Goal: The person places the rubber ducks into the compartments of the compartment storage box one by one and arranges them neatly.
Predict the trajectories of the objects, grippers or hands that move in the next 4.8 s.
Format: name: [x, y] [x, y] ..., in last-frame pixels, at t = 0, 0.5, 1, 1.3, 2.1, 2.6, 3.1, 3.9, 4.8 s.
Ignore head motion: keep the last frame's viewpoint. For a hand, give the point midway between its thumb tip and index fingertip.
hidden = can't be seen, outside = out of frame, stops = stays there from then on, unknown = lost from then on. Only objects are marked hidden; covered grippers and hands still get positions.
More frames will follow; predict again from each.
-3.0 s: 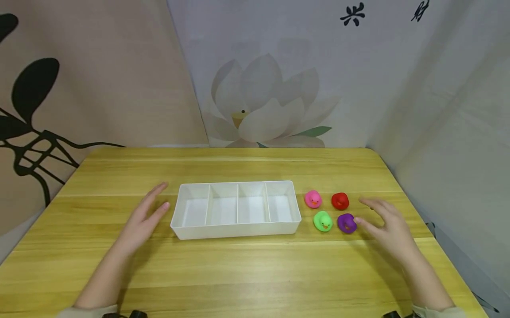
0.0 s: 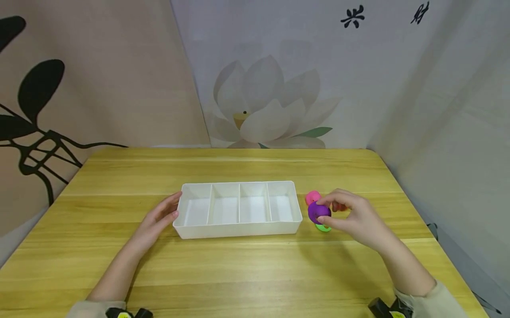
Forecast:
purple rubber duck: [319, 213] [293, 208] [264, 204] [248, 203] [215, 198] [201, 200] [198, 201] [197, 207] [198, 210]
right hand: [313, 212] [287, 209] [258, 206] [240, 204] [205, 198] [191, 199] [189, 199] [189, 204] [188, 208]

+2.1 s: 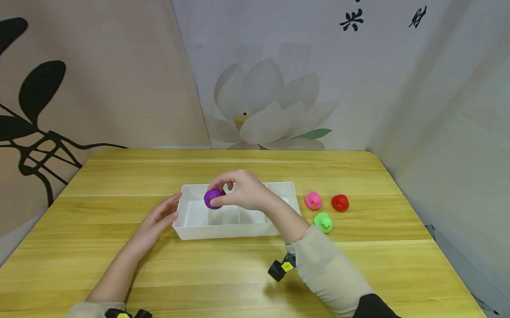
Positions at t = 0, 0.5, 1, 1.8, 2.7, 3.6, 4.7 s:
purple rubber duck: [214, 199] [200, 201] [198, 201] [197, 207] [197, 211] stops
right hand: [205, 198] [191, 200] [189, 199] [188, 204] [188, 208] [189, 209] [224, 198]

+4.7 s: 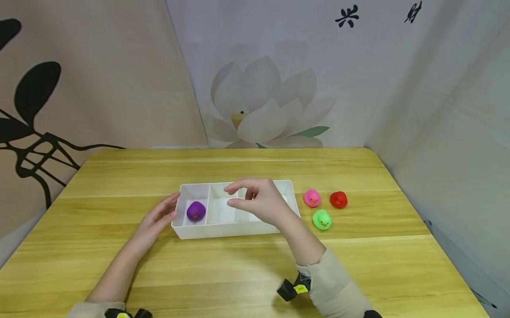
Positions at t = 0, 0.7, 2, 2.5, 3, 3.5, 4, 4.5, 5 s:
green rubber duck: [321, 220] hidden [320, 220] [321, 220] [321, 220] [320, 218] [312, 214] [300, 206] [271, 200]
right hand: [222, 197] [276, 211] [320, 216] [319, 218] [318, 218] [317, 217] [311, 213] [297, 207] [267, 200]

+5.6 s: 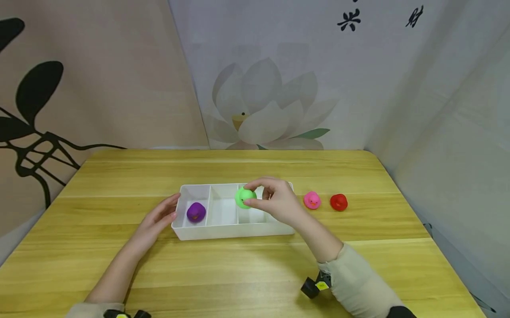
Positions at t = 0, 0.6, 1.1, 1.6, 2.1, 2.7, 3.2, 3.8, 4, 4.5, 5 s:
green rubber duck: [245, 198] [227, 201] [223, 204] [224, 210] stops
right hand: [240, 196] [221, 198] [216, 200] [216, 206] [216, 209] [223, 200] [245, 197] [284, 198] [297, 201] [325, 200] [336, 199]

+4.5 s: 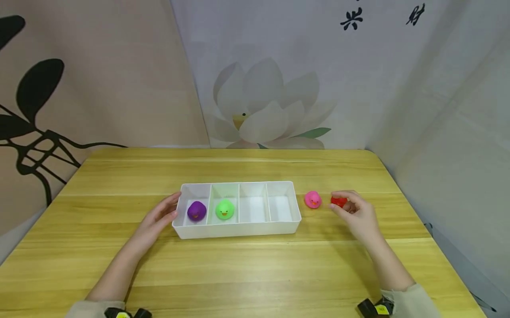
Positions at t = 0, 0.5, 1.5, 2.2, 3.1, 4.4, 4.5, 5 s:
red rubber duck: [339, 201] [339, 201] [339, 202] [341, 201] [310, 201] [256, 199] stops
right hand: [326, 200] [337, 199] [336, 198] [337, 197] [307, 201] [251, 199] stops

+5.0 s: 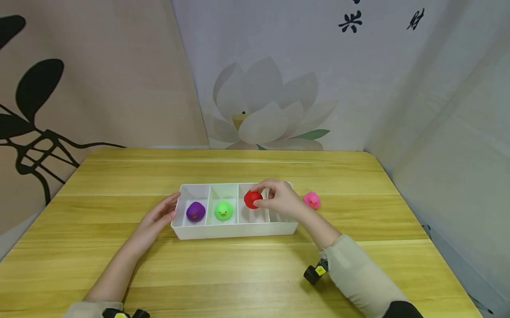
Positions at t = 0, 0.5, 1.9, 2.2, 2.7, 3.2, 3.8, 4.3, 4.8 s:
right hand: [248, 197] [248, 202] [248, 204] [258, 197] [286, 194] [308, 193] [312, 195] stops

